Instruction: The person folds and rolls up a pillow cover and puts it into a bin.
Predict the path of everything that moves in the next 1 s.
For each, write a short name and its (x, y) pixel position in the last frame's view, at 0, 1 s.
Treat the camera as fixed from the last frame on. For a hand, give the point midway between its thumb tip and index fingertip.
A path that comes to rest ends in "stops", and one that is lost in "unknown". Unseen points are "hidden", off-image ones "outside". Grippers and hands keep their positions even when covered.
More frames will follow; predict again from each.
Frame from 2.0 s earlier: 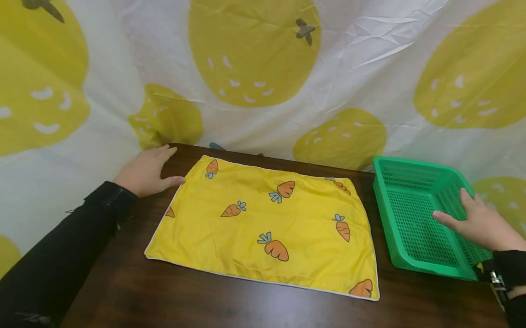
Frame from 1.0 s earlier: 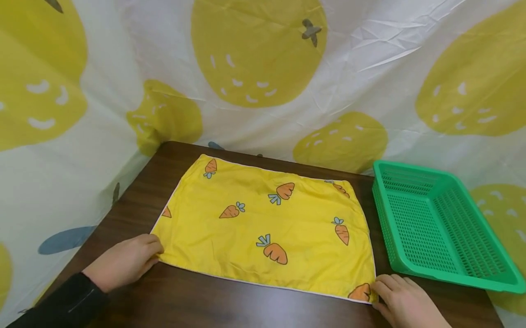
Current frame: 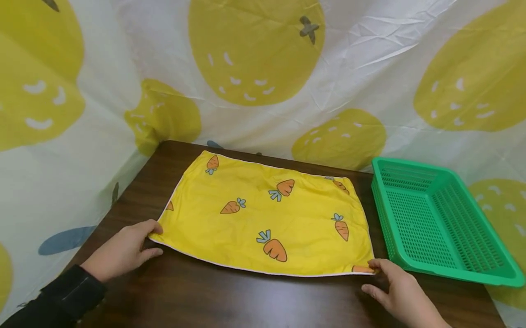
yellow carrot-print pillow cover: (265, 219) (259, 233)
left hand: (166, 237) (140, 207)
right hand: (353, 270) (375, 252)

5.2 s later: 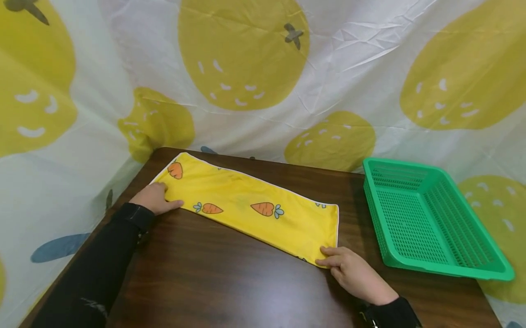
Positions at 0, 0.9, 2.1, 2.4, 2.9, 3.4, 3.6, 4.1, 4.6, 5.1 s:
yellow carrot-print pillow cover: (247, 206) (242, 209) (238, 209) (234, 209) stops
left hand: (178, 195) (172, 189) (198, 205) (194, 202) (191, 202) (246, 227) (282, 269) (296, 284) (297, 282) (299, 275)
right hand: (314, 258) (309, 268) (309, 240) (303, 245) stops

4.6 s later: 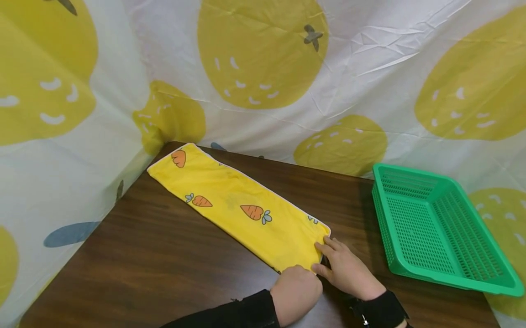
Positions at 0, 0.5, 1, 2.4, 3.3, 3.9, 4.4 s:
left hand: (302, 283) (305, 276) (304, 279) (297, 270) (292, 275) (291, 273) (294, 272)
right hand: (306, 250) (307, 250) (306, 249) (309, 244) (311, 235) (312, 227) (312, 225)

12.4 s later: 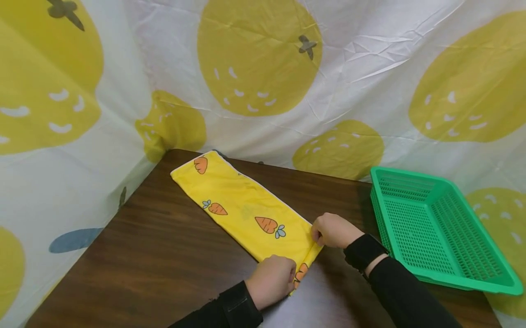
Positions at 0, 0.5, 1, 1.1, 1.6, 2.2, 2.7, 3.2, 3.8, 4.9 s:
yellow carrot-print pillow cover: (252, 215) (252, 215) (252, 215) (255, 216) (260, 220) (260, 219) (260, 219) (260, 219) (260, 220) (266, 224)
left hand: (287, 276) (289, 278) (286, 276) (287, 280) (289, 288) (290, 286) (287, 285) (292, 286) (295, 280) (294, 287)
right hand: (312, 236) (312, 243) (310, 235) (312, 236) (316, 240) (312, 236) (312, 239) (312, 244) (313, 245) (324, 248)

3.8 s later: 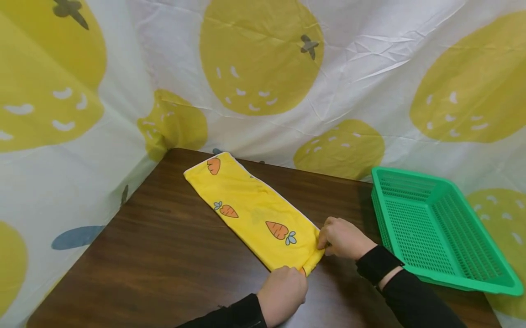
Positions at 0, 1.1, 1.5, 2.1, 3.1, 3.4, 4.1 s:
yellow carrot-print pillow cover: (261, 219) (267, 223) (270, 224) (270, 224) (269, 223) (269, 223) (275, 227)
right hand: (313, 244) (324, 248) (323, 248) (318, 245) (316, 247) (317, 245) (323, 249)

